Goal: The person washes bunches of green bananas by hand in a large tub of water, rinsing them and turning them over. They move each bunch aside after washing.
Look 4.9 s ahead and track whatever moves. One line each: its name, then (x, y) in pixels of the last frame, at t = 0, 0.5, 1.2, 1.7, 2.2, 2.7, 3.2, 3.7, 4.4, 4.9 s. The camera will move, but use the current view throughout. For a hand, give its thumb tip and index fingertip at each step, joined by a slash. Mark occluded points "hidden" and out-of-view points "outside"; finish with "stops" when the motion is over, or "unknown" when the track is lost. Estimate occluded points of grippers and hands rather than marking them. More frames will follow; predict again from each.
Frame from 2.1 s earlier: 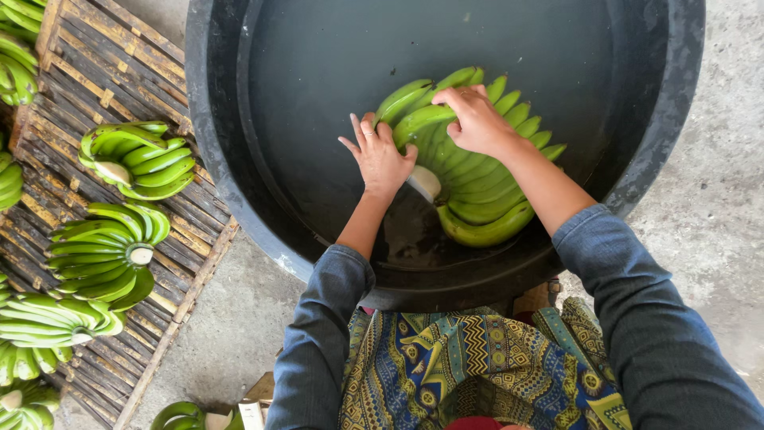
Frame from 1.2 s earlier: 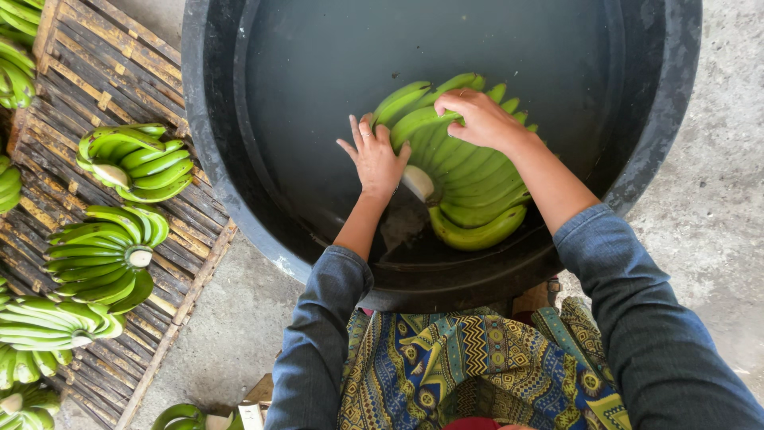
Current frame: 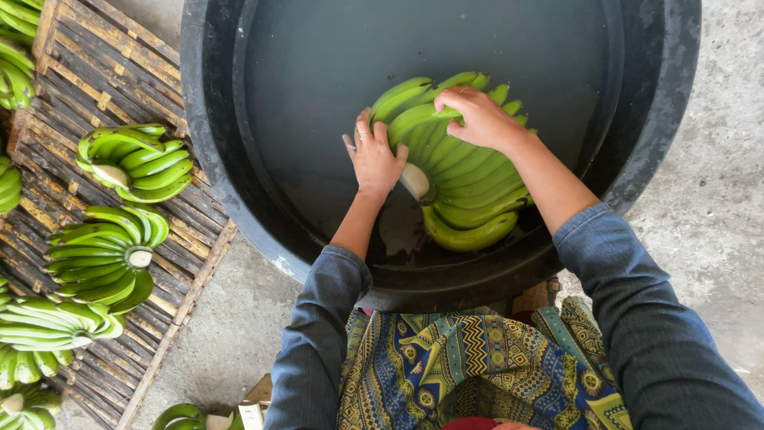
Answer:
large bunch of green bananas: (456, 164) (459, 157) (466, 146) (467, 149) (463, 151) stops
left hand: (401, 147)/(383, 133) (404, 135)/(367, 120) (409, 129)/(381, 119) stops
right hand: (450, 125)/(444, 112) (456, 97)/(453, 82) (472, 91)/(459, 71) (462, 86)/(465, 75) (467, 90)/(468, 86) (461, 98)/(468, 91) (461, 97)/(463, 91) (467, 97)/(468, 94) (468, 95)/(464, 91) (463, 86)/(467, 88)

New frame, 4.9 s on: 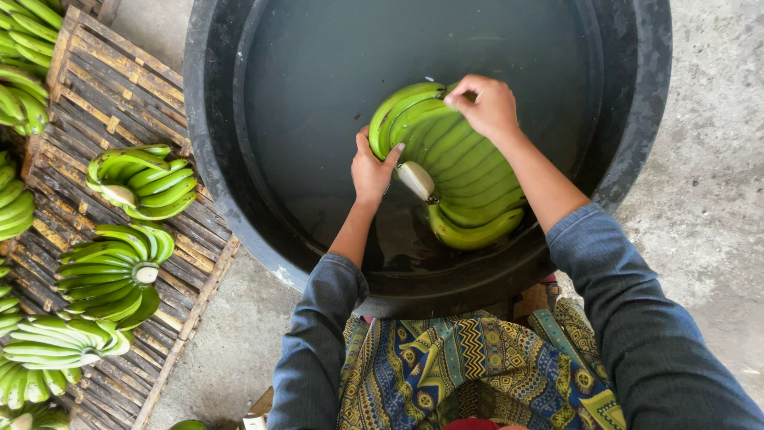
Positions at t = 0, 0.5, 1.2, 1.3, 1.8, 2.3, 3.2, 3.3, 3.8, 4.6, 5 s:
large bunch of green bananas: (452, 164) (453, 164) (453, 165) (453, 165) (457, 164) (455, 165) (446, 161) (447, 156) (448, 143) (447, 134) (451, 122)
left hand: (401, 144)/(373, 127) (403, 145)/(374, 126) (403, 147)/(374, 127) (403, 147)/(374, 126) (403, 150)/(376, 124) (402, 150)/(375, 125) (393, 142)/(365, 122) (390, 142)/(364, 125) (345, 131)/(352, 126) (342, 130)/(356, 129) (372, 134)/(378, 132)
right hand: (452, 98)/(456, 99) (448, 107)/(454, 104) (448, 105)/(464, 107) (450, 90)/(464, 93) (424, 132)/(424, 107) (471, 89)/(460, 89) (423, 137)/(440, 139) (415, 192)/(429, 166) (420, 186)/(423, 156) (424, 165)/(443, 124) (440, 132)/(464, 100)

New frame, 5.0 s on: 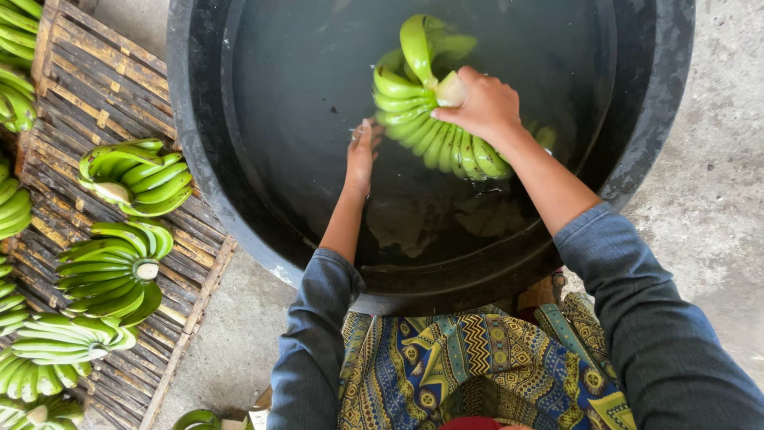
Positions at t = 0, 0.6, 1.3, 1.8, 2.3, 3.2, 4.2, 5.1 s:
large bunch of green bananas: (448, 105) (481, 67) (485, 62) (480, 66) (466, 69) (459, 76) (443, 75) (445, 67)
left hand: (365, 120)/(371, 117) (391, 129)/(393, 124) (430, 154)/(421, 139) (435, 164)/(409, 137) (427, 158)/(408, 145) (439, 172)/(384, 122) (444, 165)/(378, 128) (462, 174)/(402, 133)
right hand: (435, 116)/(461, 81) (496, 42)/(509, 34) (485, 53)/(493, 42) (489, 61)/(497, 44) (466, 68)/(478, 52) (463, 84)/(467, 63) (451, 104)/(463, 53) (456, 101)/(469, 51)

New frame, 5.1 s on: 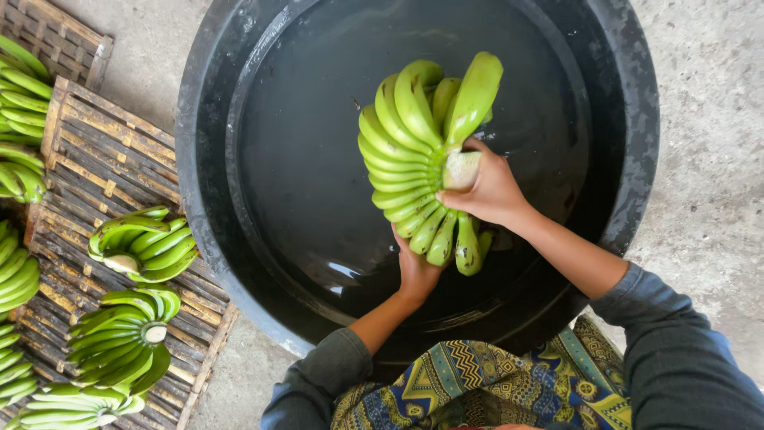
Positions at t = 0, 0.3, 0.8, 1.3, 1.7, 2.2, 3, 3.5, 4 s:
large bunch of green bananas: (430, 158) (435, 161) (551, 86) (656, 77) (608, 77) outside outside outside outside
left hand: (456, 248)/(397, 212) (461, 252)/(412, 209) (511, 230)/(445, 153) (570, 232)/(569, 172) (525, 143)/(489, 112) outside outside outside outside
right hand: (441, 194)/(449, 149) (448, 197)/(454, 149) (563, 127)/(581, 65) (743, 72)/outside (703, 59)/(675, 45) outside outside outside outside

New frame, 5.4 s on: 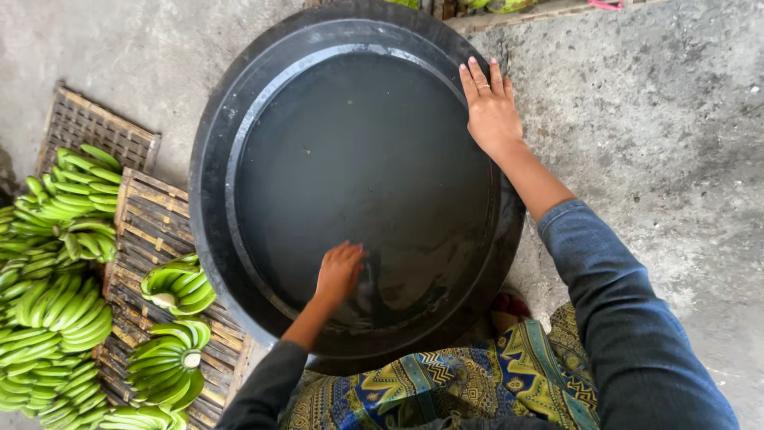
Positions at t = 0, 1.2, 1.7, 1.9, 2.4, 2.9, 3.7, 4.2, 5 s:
small curled bunch of green bananas: (179, 287) (179, 287) (179, 287) (179, 287) (179, 287) (179, 287) (205, 314) (197, 358) (407, 221)
left hand: (359, 267)/(364, 253) (332, 292)/(323, 280) (332, 286)/(325, 277) (286, 272)/(285, 266) (191, 236)/(174, 246) (154, 237)/(103, 257) (194, 309)/(160, 312) (156, 354)/(123, 352) (378, 212)/(356, 196)
right hand: (480, 109)/(465, 67) (480, 94)/(466, 63) (465, 132)/(457, 71) (465, 136)/(458, 69) unknown

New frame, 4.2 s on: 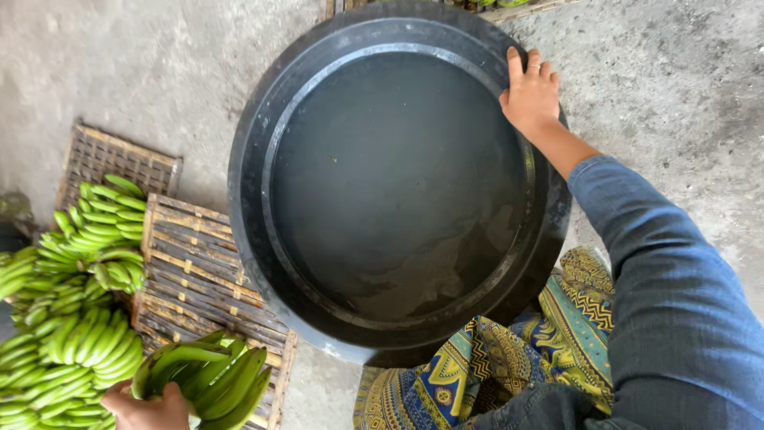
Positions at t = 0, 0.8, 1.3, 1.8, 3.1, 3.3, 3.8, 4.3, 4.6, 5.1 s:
small curled bunch of green bananas: (205, 381) (392, 219) (417, 218) (425, 216) (374, 225) (385, 232) (374, 235) (374, 204) (372, 210) (370, 214)
left hand: (163, 385)/(129, 387) (362, 214)/(339, 202) (392, 234)/(359, 234) (419, 235)/(396, 226) (385, 244)/(376, 234) (375, 239)/(376, 222) (392, 244)/(387, 231) (383, 221)/(381, 217) (367, 224)/(372, 221) (342, 224)/(355, 223)
right hand: (507, 94)/(516, 46) (488, 104)/(493, 62) (487, 100)/(495, 62) (485, 95)/(491, 59) (399, 227)/(395, 210) (390, 231)/(392, 220) (385, 201)/(387, 209) (384, 192)/(386, 189) (385, 223)/(387, 225) (379, 259)/(384, 253)

